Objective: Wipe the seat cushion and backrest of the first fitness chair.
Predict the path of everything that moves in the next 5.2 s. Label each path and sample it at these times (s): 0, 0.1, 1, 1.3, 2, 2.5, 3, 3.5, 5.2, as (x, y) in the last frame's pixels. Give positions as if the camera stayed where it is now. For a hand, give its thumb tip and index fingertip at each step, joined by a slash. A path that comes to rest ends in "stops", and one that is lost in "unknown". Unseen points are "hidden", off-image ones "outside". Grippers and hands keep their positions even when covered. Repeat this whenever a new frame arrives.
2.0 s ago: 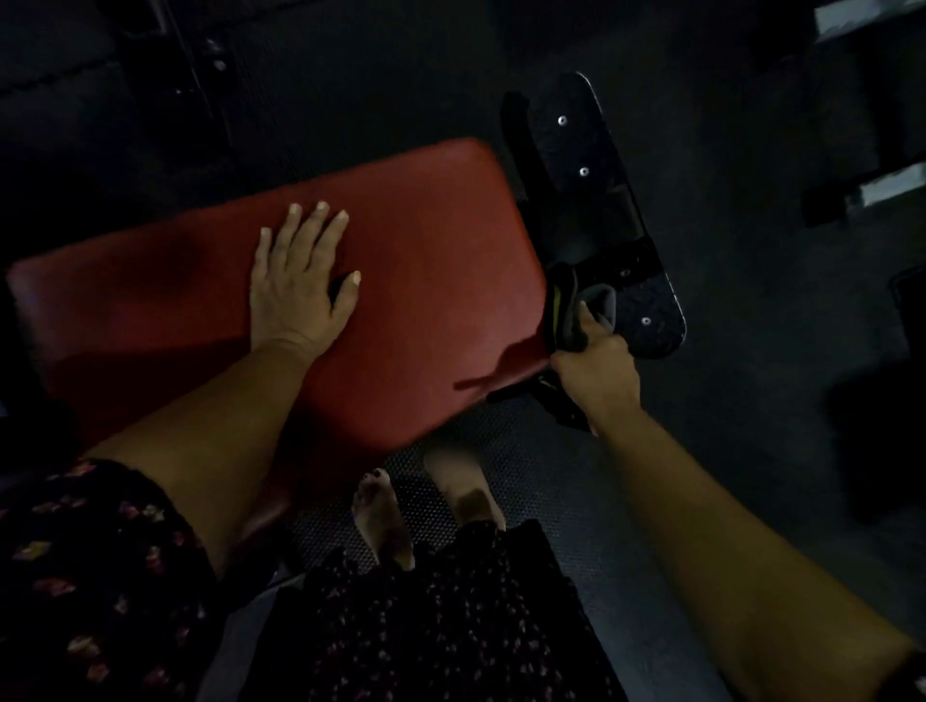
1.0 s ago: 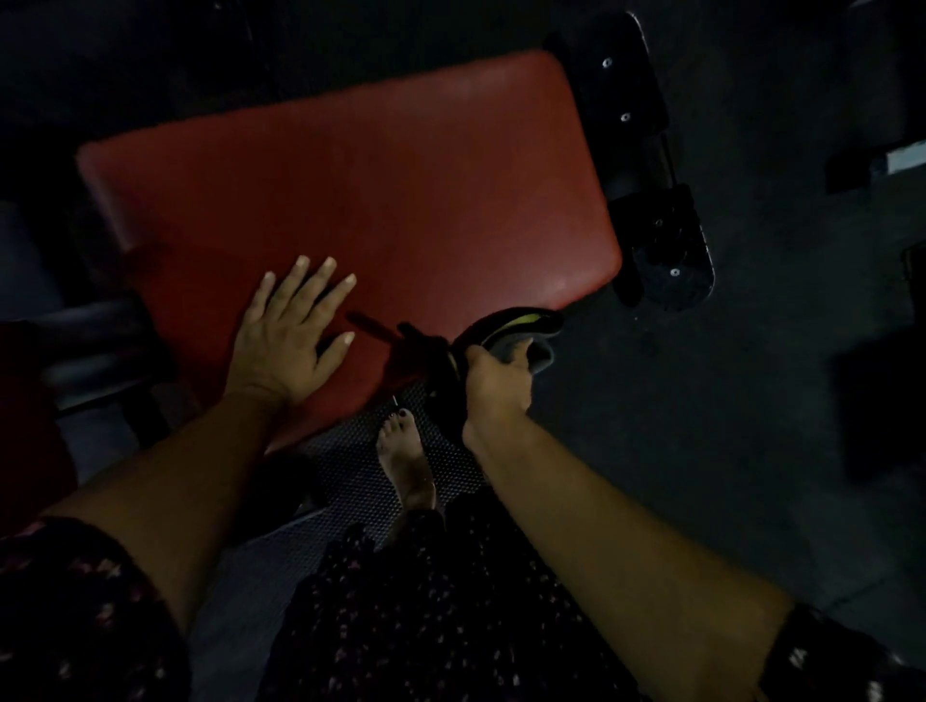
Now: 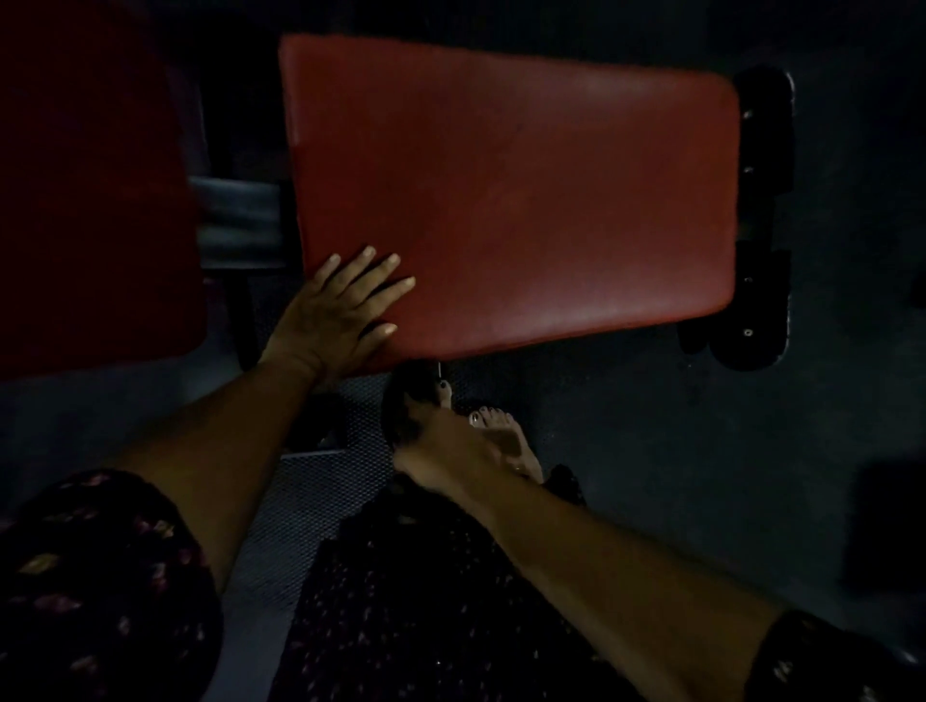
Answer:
gray cleaning cloth with black and yellow trim: (414, 405) (371, 436) (416, 387) (391, 393) (434, 211) (273, 306) (275, 164) (289, 58) (467, 134)
left hand: (392, 317)/(403, 272) (387, 317)/(399, 274) (375, 322)/(387, 274) (374, 319)/(383, 269) (402, 335)/(389, 285) (410, 348)/(403, 293) (409, 348)/(404, 292) (376, 256)/(334, 213) unknown
right hand: (404, 443)/(407, 393) (412, 469)/(377, 409) (464, 403)/(439, 388) (428, 402)/(409, 391) (461, 227)/(404, 210) (300, 311)/(277, 322) (315, 184)/(287, 190) (334, 86)/(320, 83) (499, 101)/(454, 60)

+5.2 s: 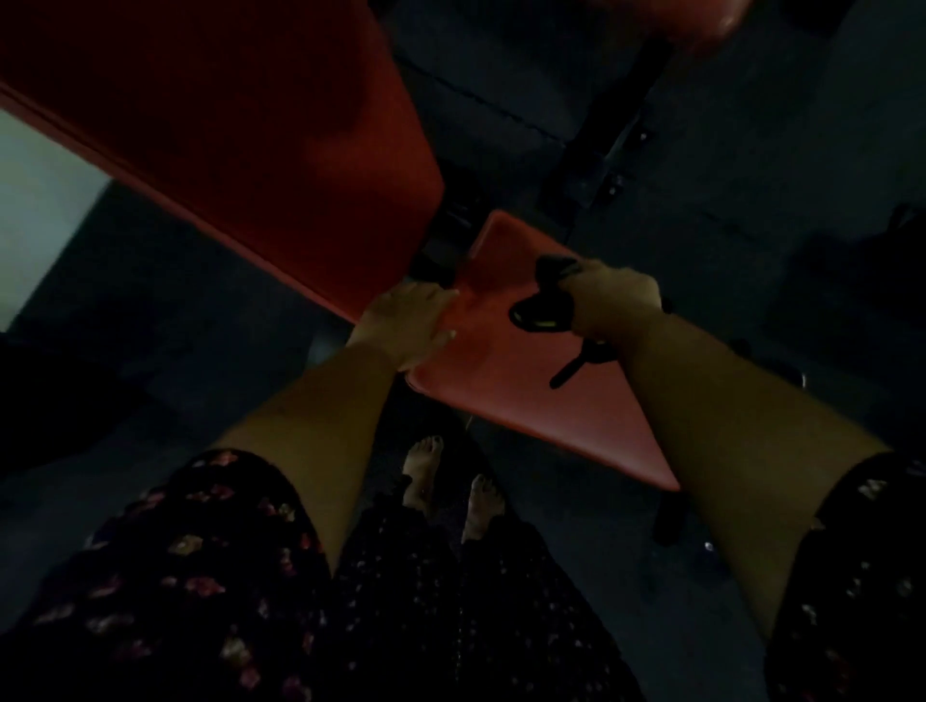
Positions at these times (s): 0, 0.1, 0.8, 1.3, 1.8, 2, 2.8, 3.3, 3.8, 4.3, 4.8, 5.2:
gray cleaning cloth with black and yellow trim: (557, 307) (552, 292) (488, 93) (165, 224) outside outside outside outside outside outside outside outside
right hand: (575, 303)/(567, 279) (581, 302)/(563, 273) (557, 143)/(496, 34) (286, 272)/(151, 11) unknown

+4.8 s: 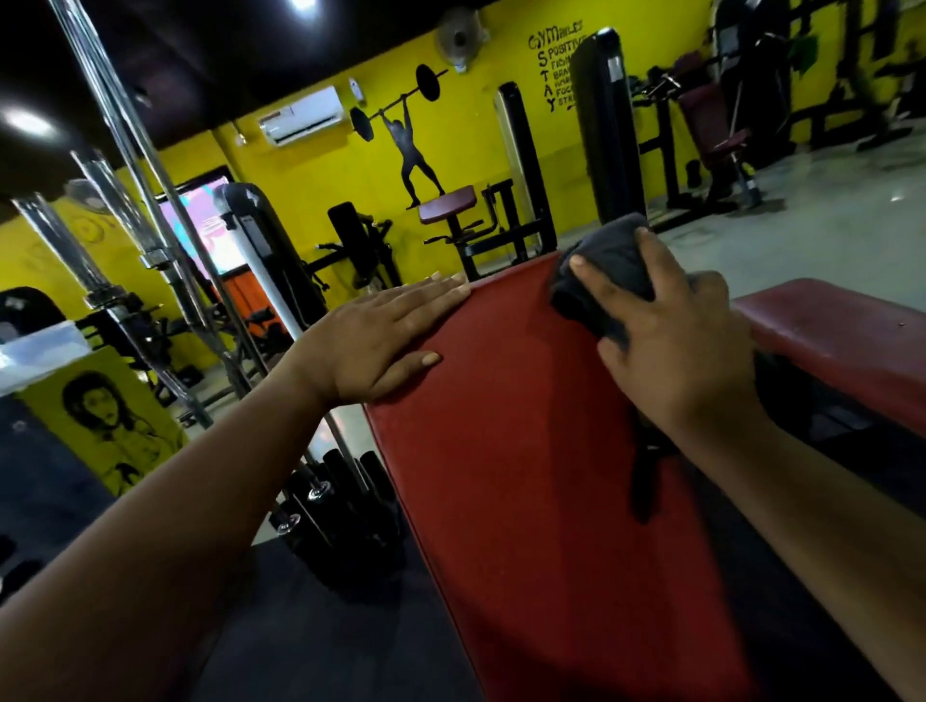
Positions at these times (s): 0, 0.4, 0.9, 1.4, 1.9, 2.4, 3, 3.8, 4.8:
gray cleaning cloth with black and yellow trim: (615, 290) (555, 376) (435, 471) (567, 444) (635, 424) (566, 477) (499, 539) (667, 533) (501, 624)
left hand: (441, 344)/(458, 279) (436, 344)/(456, 287) (433, 340)/(455, 290) (481, 365)/(525, 330) (491, 370)/(528, 332) (493, 370)/(522, 332) (495, 377)/(522, 332) (512, 441)/(549, 393) (514, 440)/(550, 388)
right hand: (603, 340)/(586, 259) (526, 427)/(518, 347) (394, 509)/(361, 467) (568, 456)/(507, 432) (606, 476)/(623, 385) (497, 532)/(517, 433) (491, 573)/(439, 545) (612, 565)/(637, 479) (488, 658)/(446, 619)

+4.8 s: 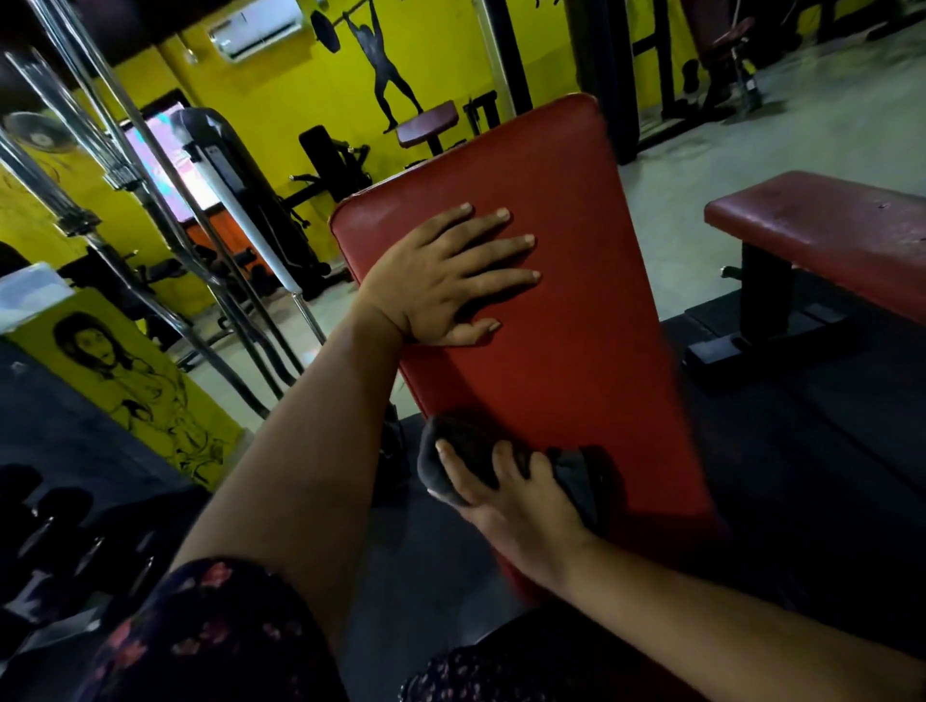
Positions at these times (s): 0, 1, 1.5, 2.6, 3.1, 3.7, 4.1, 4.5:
gray cleaning cloth with black and yellow trim: (495, 470) (641, 451) (529, 521) (682, 506) (563, 543) (553, 583) (704, 521) (696, 569)
left hand: (501, 304)/(533, 251) (534, 353)/(566, 309) (539, 357)/(571, 307) (543, 370)/(565, 305) (543, 370)/(563, 305) (541, 396)/(574, 330) (535, 402)/(575, 340) (538, 398)/(575, 337)
right hand: (485, 496)/(447, 470) (579, 463)/(639, 391) (520, 574)/(474, 501) (642, 532)/(663, 454) (512, 545)/(561, 478) (546, 627)/(511, 583) (732, 549)/(680, 520) (654, 595)/(685, 515)

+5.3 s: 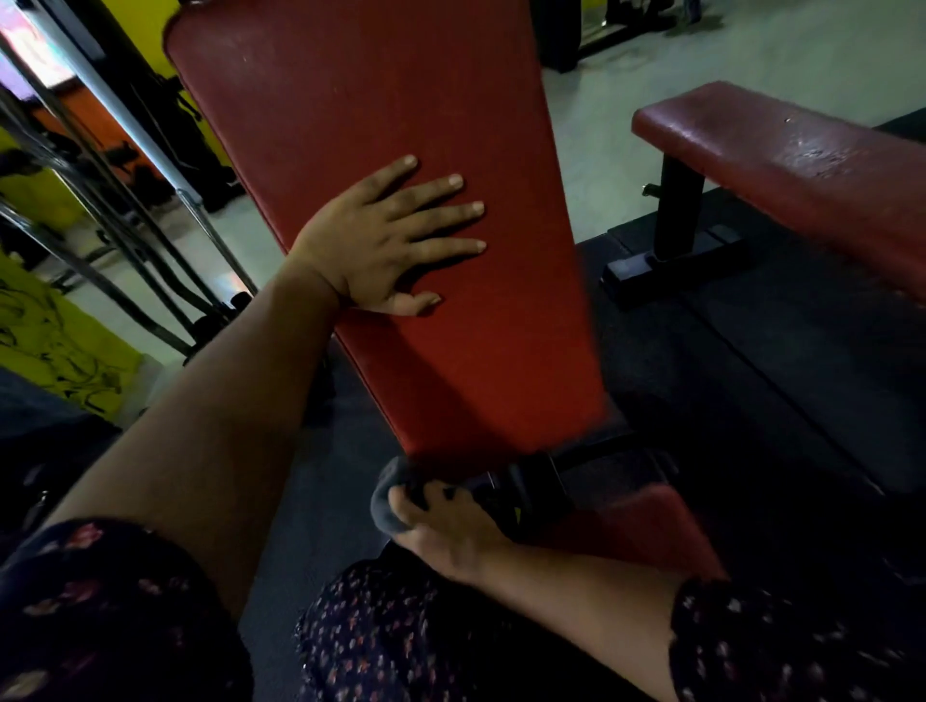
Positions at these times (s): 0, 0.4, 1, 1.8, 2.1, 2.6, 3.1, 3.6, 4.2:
gray cleaning cloth with black and yellow trim: (427, 499) (526, 464) (652, 66) (567, 102) (567, 133) (579, 200) (592, 283) (602, 324) (612, 403)
left hand: (445, 281)/(483, 218) (444, 281)/(481, 225) (452, 109)/(475, 15) (478, 107)/(468, 12) (479, 109)/(470, 15) (506, 179)/(501, 94) (509, 206)/(502, 132) (515, 256)/(511, 191) (528, 350)/(560, 310)
right hand: (439, 548)/(413, 530) (543, 501)/(516, 482) (629, 95)/outside (544, 101)/outside (543, 130)/(545, 22) (554, 202)/(567, 94) (573, 259)/(571, 191) (586, 318)/(593, 250) (600, 387)/(598, 340)

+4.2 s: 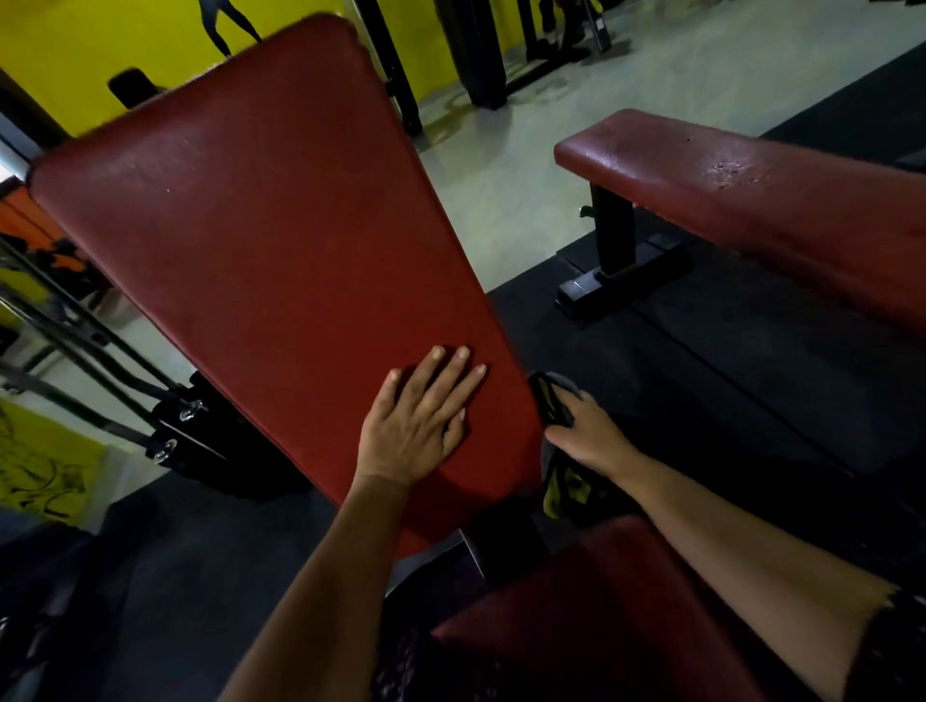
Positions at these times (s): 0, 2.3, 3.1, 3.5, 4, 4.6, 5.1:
gray cleaning cloth with black and yellow trim: (561, 441) (429, 594) (390, 528) (382, 530) (346, 458) (223, 345) (157, 315)
left hand: (463, 408)/(484, 367) (412, 425)/(415, 378) (342, 377)/(334, 324) (342, 378)/(334, 326) (372, 476)/(340, 466) (374, 469)/(278, 464) (339, 413)/(236, 394)
right hand: (547, 427)/(539, 380) (415, 610)/(388, 535) (358, 575)/(332, 553) (361, 572)/(334, 557) (391, 485)/(316, 486) (200, 400)/(201, 387) (146, 347)/(162, 337)

